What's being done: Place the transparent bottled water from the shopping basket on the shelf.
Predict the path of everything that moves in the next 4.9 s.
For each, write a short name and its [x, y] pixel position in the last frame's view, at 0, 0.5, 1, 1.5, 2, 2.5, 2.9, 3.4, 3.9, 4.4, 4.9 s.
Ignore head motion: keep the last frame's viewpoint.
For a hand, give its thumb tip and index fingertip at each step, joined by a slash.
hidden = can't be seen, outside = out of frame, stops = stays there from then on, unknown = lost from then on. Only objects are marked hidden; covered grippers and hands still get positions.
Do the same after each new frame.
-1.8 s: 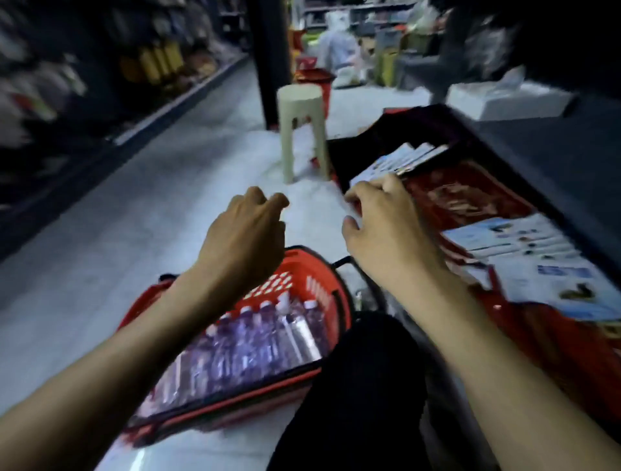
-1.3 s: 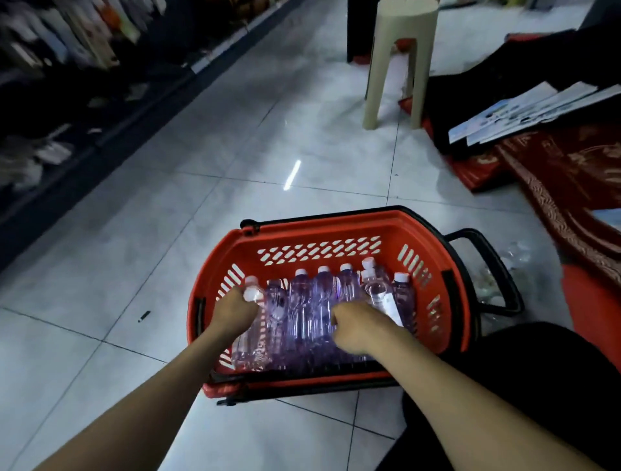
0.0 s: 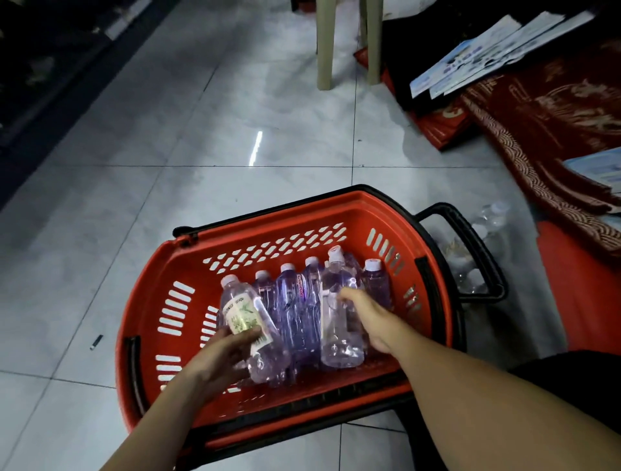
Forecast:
clear water bottle with cream label: [250, 328] [304, 317] [297, 227] hidden hidden hidden hidden hidden hidden hidden hidden
clear water bottle with cream label: [340, 311] [343, 303] [365, 211] hidden hidden hidden hidden hidden hidden hidden hidden
left hand: [261, 337]/[257, 326] [313, 333]/[300, 316] [309, 265]/[301, 223] unknown
right hand: [329, 291]/[330, 302] [335, 274]/[333, 291] [362, 205]/[348, 214] unknown

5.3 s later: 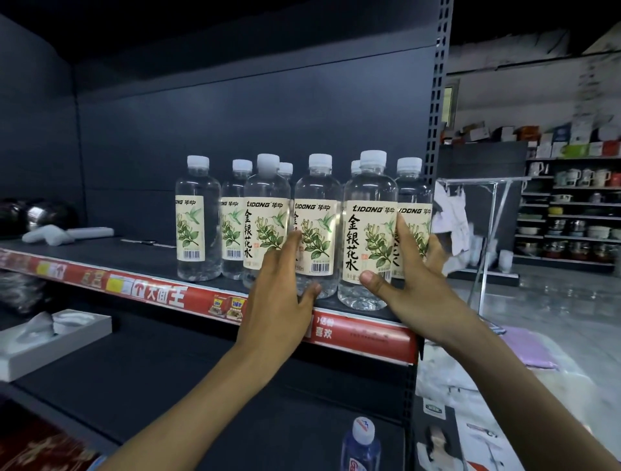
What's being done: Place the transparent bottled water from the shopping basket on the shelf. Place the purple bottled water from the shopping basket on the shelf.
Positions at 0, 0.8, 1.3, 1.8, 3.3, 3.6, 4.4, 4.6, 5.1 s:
purple Ganten water bottle: hidden hidden hidden hidden hidden hidden outside [239, 440] [260, 444]
purple Ganten water bottle: hidden hidden hidden hidden hidden hidden [234, 465] [271, 449] [295, 447]
left hand: [320, 283]/[301, 226] outside unknown
right hand: [358, 273]/[402, 209] outside unknown

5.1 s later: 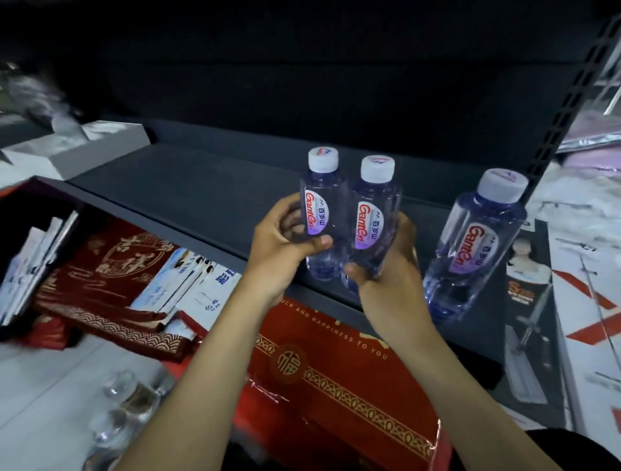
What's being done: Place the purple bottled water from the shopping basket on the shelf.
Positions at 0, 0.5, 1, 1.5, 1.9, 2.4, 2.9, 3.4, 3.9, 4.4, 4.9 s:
purple Ganten water bottle: [474, 248] [474, 248] [465, 246] [502, 253] [516, 252] hidden hidden hidden hidden hidden hidden
purple Ganten water bottle: [322, 214] [321, 214] [341, 216] [384, 224] stops
purple Ganten water bottle: [370, 223] [438, 241] stops
left hand: [329, 244]/[314, 199] [332, 258]/[313, 212] [348, 263]/[333, 213] [388, 272]/[377, 224] [352, 264]/[328, 200] outside unknown
right hand: [350, 267]/[383, 209] [466, 281]/[547, 235] [431, 300]/[462, 256] [451, 307]/[490, 259] [438, 274]/[458, 230] [25, 405]/[4, 360] unknown

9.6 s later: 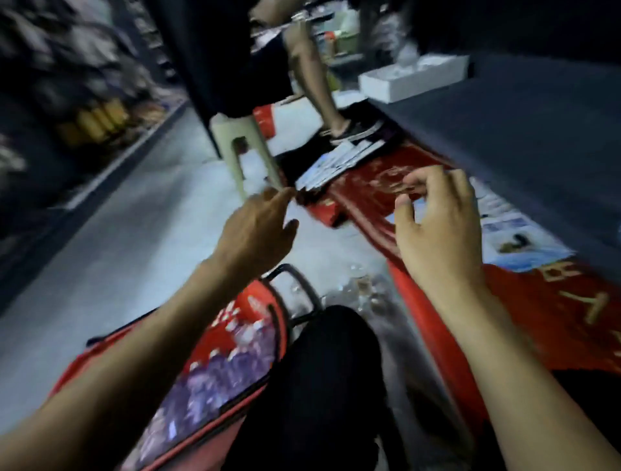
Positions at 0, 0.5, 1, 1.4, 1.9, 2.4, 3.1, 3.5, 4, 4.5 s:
purple Ganten water bottle: hidden [171, 418] [171, 418] [169, 418] [162, 417] [160, 397] [145, 272] [313, 170] [522, 109] [572, 117]
purple Ganten water bottle: hidden [193, 402] [193, 402] [189, 398] [185, 408] [188, 390] [186, 254] [366, 159] [573, 122] outside
left hand: [294, 222]/[294, 190] [136, 437]/[137, 440] [169, 429]/[166, 434] [165, 412]/[172, 421] [170, 408]/[179, 417] [165, 399]/[180, 399] [151, 278]/[168, 258] [334, 179]/[339, 155] [521, 137]/[523, 103] [565, 141]/[580, 108]
right hand: [405, 201]/[406, 190] [178, 279]/[175, 274] [181, 389]/[177, 388] [178, 423]/[201, 391] [179, 385]/[196, 397] [180, 391]/[184, 401] [172, 270]/[181, 255] [326, 179]/[351, 146] [529, 142]/[583, 108] [578, 144]/outside

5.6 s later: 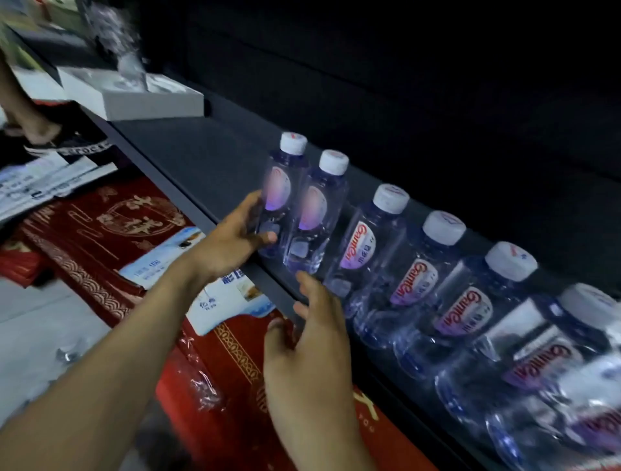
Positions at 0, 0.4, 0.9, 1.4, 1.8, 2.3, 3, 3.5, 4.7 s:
purple Ganten water bottle: [278, 196] [295, 203] [291, 207] hidden hidden hidden hidden hidden hidden
left hand: [273, 236]/[280, 196] [286, 246]/[294, 204] [203, 259]/[209, 204] unknown
right hand: [273, 309]/[292, 257] [308, 310]/[313, 271] [260, 291]/[261, 259] outside unknown

